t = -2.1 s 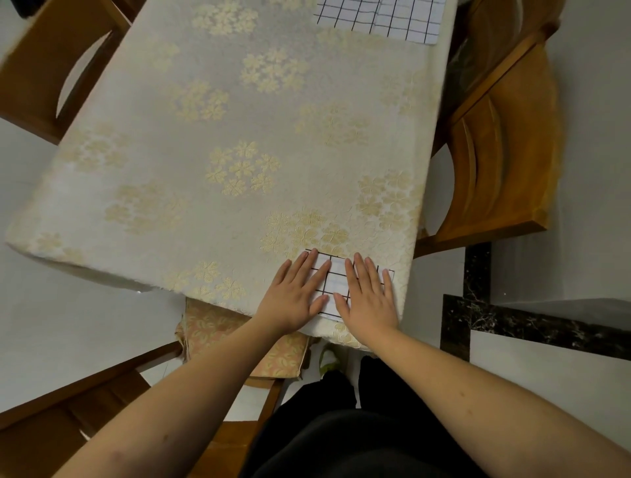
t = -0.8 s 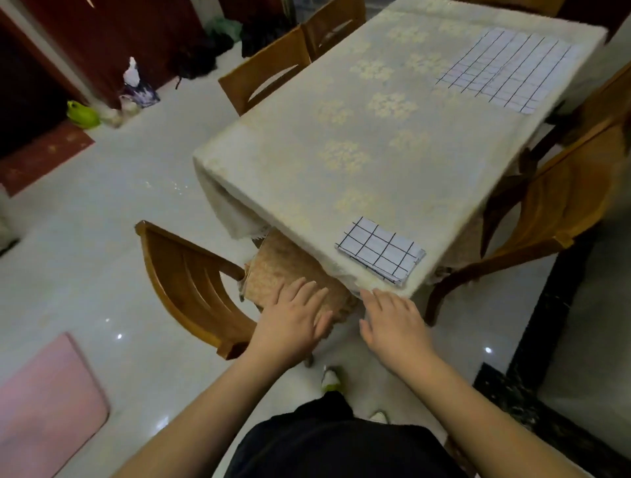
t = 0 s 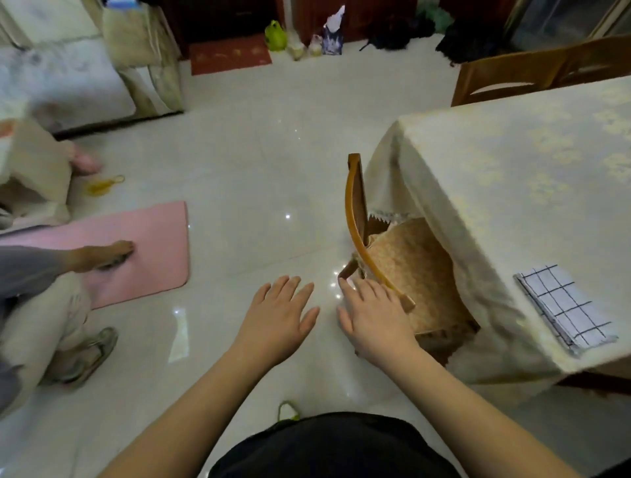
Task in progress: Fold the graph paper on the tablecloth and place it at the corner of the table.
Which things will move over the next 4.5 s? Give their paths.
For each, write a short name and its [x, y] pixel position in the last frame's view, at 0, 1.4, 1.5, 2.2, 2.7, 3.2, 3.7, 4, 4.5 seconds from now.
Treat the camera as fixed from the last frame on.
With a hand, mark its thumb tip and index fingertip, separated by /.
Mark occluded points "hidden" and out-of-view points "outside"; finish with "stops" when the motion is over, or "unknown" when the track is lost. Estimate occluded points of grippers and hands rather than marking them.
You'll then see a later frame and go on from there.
left hand: [317, 308]/[312, 277] [286, 156]/[291, 158] [279, 145]/[286, 148] [293, 95]/[300, 99] [321, 52]/[330, 60] [351, 32]/[359, 31] [402, 26]/[410, 29] [432, 11]/[440, 22] outside/[474, 8]
right hand: [339, 301]/[341, 274] [304, 171]/[313, 169] [296, 157]/[307, 158] [313, 111]/[323, 118] [336, 72]/[344, 84] [358, 47]/[369, 48] [412, 32]/[420, 39] [440, 31]/[450, 33] [469, 22]/[479, 24]

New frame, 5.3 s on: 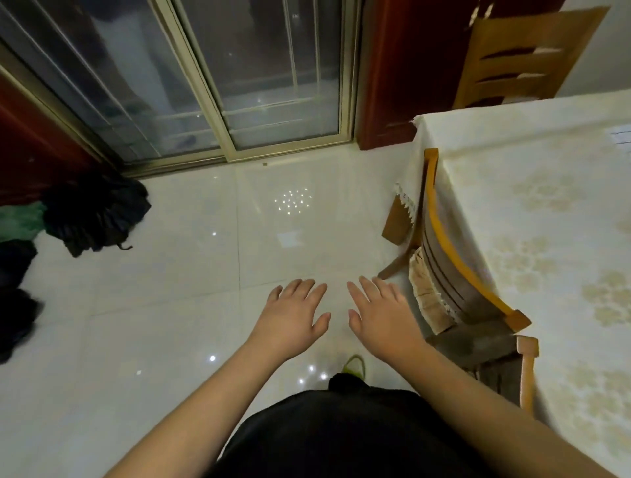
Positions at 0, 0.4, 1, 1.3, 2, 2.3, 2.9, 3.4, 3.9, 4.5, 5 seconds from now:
white graph paper with black grid: [622, 138] [622, 138] [622, 138] [622, 138] [622, 138] [622, 138] [622, 138] outside outside [613, 157] [599, 155]
left hand: [328, 312]/[323, 280] [360, 233]/[357, 214] [394, 154]/[403, 145] [448, 148]/[458, 149] [585, 153]/[587, 161] [608, 157]/[614, 162] [606, 168]/[614, 165] [611, 169]/[619, 162] [565, 179]/[571, 175] [484, 179]/[490, 181] [478, 179]/[485, 186]
right hand: [354, 315]/[358, 298] [381, 242]/[384, 233] [407, 177]/[415, 175] [452, 174]/[464, 177] [595, 176]/[605, 187] [626, 185]/outside outside outside [606, 219]/[624, 231] [523, 222]/[524, 242] [526, 225]/[522, 235]

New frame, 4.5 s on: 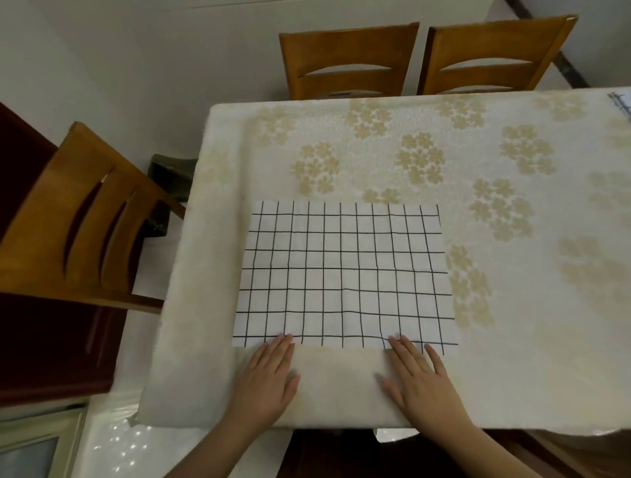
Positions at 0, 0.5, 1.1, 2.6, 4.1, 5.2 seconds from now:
white graph paper with black grid: [343, 270] [347, 292] [346, 292] [351, 308] [341, 314] [345, 302]
left hand: [295, 374]/[289, 351] [298, 393]/[304, 376] [301, 296]/[307, 279] [315, 281]/[311, 277] [264, 280]/[264, 278] [255, 264]/[253, 266]
right hand: [384, 371]/[392, 354] [394, 375]/[394, 369] [397, 299]/[396, 283] [406, 289]/[412, 288] [416, 278]/[418, 270] [426, 268]/[429, 253]

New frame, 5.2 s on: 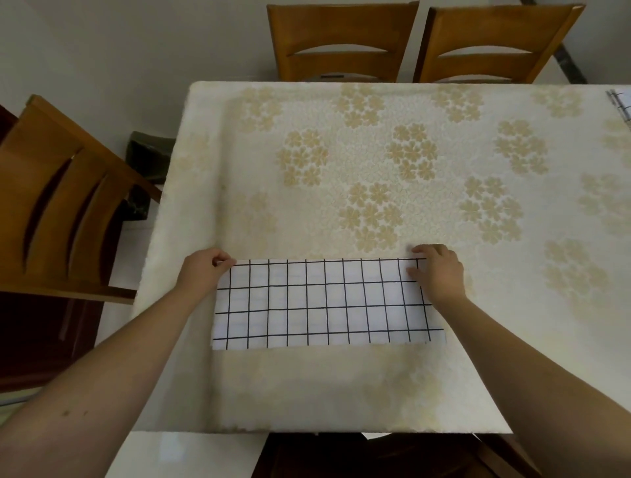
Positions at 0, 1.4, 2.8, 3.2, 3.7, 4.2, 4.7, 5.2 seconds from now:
white graph paper with black grid: [327, 302] [318, 307] [335, 309] [328, 306] [341, 310] [375, 289] [377, 298] [371, 298]
left hand: [233, 261]/[231, 263] [214, 323]/[213, 331] [248, 297]/[243, 314] [222, 300]/[218, 324] [269, 288]/[275, 298] [398, 299]/[392, 299] [392, 307]/[386, 289] [361, 311]/[360, 284]
right hand: [411, 270]/[416, 254] [320, 354]/[332, 321] [333, 281]/[327, 262] [322, 267]/[311, 262] [351, 268]/[337, 265] [395, 255]/[401, 281] [421, 282]/[429, 301] [416, 280]/[422, 285]

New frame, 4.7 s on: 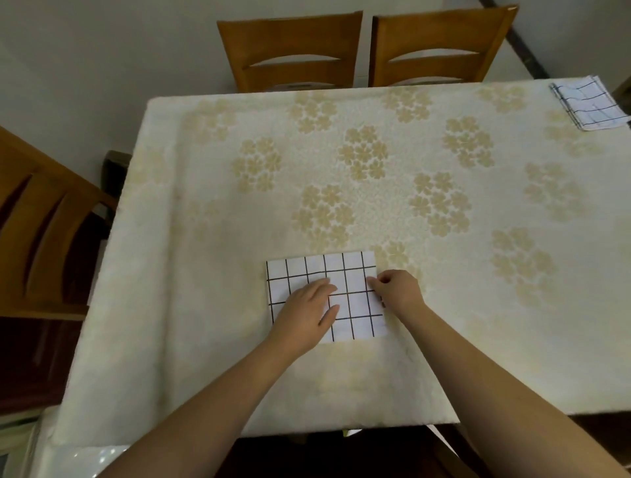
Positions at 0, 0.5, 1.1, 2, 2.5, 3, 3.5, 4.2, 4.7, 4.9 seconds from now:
left hand: [336, 304]/[333, 287] [313, 311]/[314, 285] [323, 304]/[323, 278] [339, 295]/[344, 271] [362, 283]/[361, 257] [342, 273]/[343, 247] [276, 273]/[276, 247] [281, 308]/[270, 283] [272, 316]/[263, 317] [272, 317]/[263, 317]
right hand: [369, 278]/[379, 296] [366, 277]/[372, 281] [367, 282]/[372, 280] [358, 320]/[362, 304] [357, 334]/[359, 310] [358, 335]/[359, 310] [358, 335]/[360, 308] [357, 331]/[357, 307] [319, 293]/[324, 266] [311, 282]/[317, 256]

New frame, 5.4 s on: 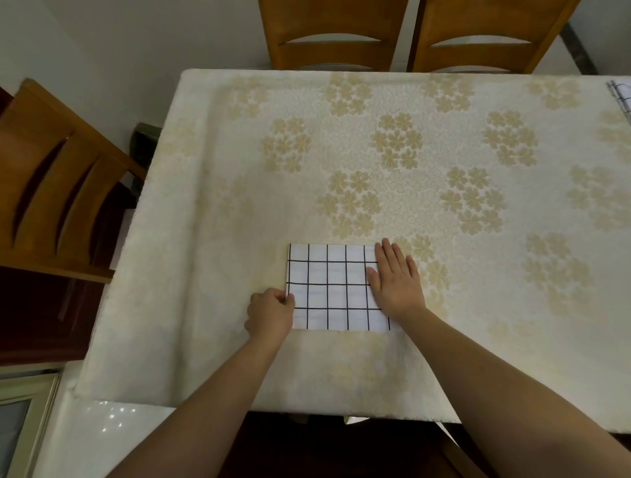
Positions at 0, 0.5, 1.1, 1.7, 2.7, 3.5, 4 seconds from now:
white graph paper with black grid: [343, 287] [349, 285] [367, 282] [368, 286] [367, 287] [367, 287] [348, 311]
left hand: [291, 293]/[285, 298] [307, 284]/[303, 286] [367, 291]/[362, 290] [380, 295]/[375, 294] [349, 303]/[351, 275] [362, 244]/[355, 238] [322, 280]/[320, 269]
right hand: [372, 267]/[380, 243] [377, 269]/[378, 244] [384, 267]/[381, 245] [397, 266]/[395, 242] [380, 280]/[385, 253] [407, 290]/[407, 278] [392, 312]/[390, 303]

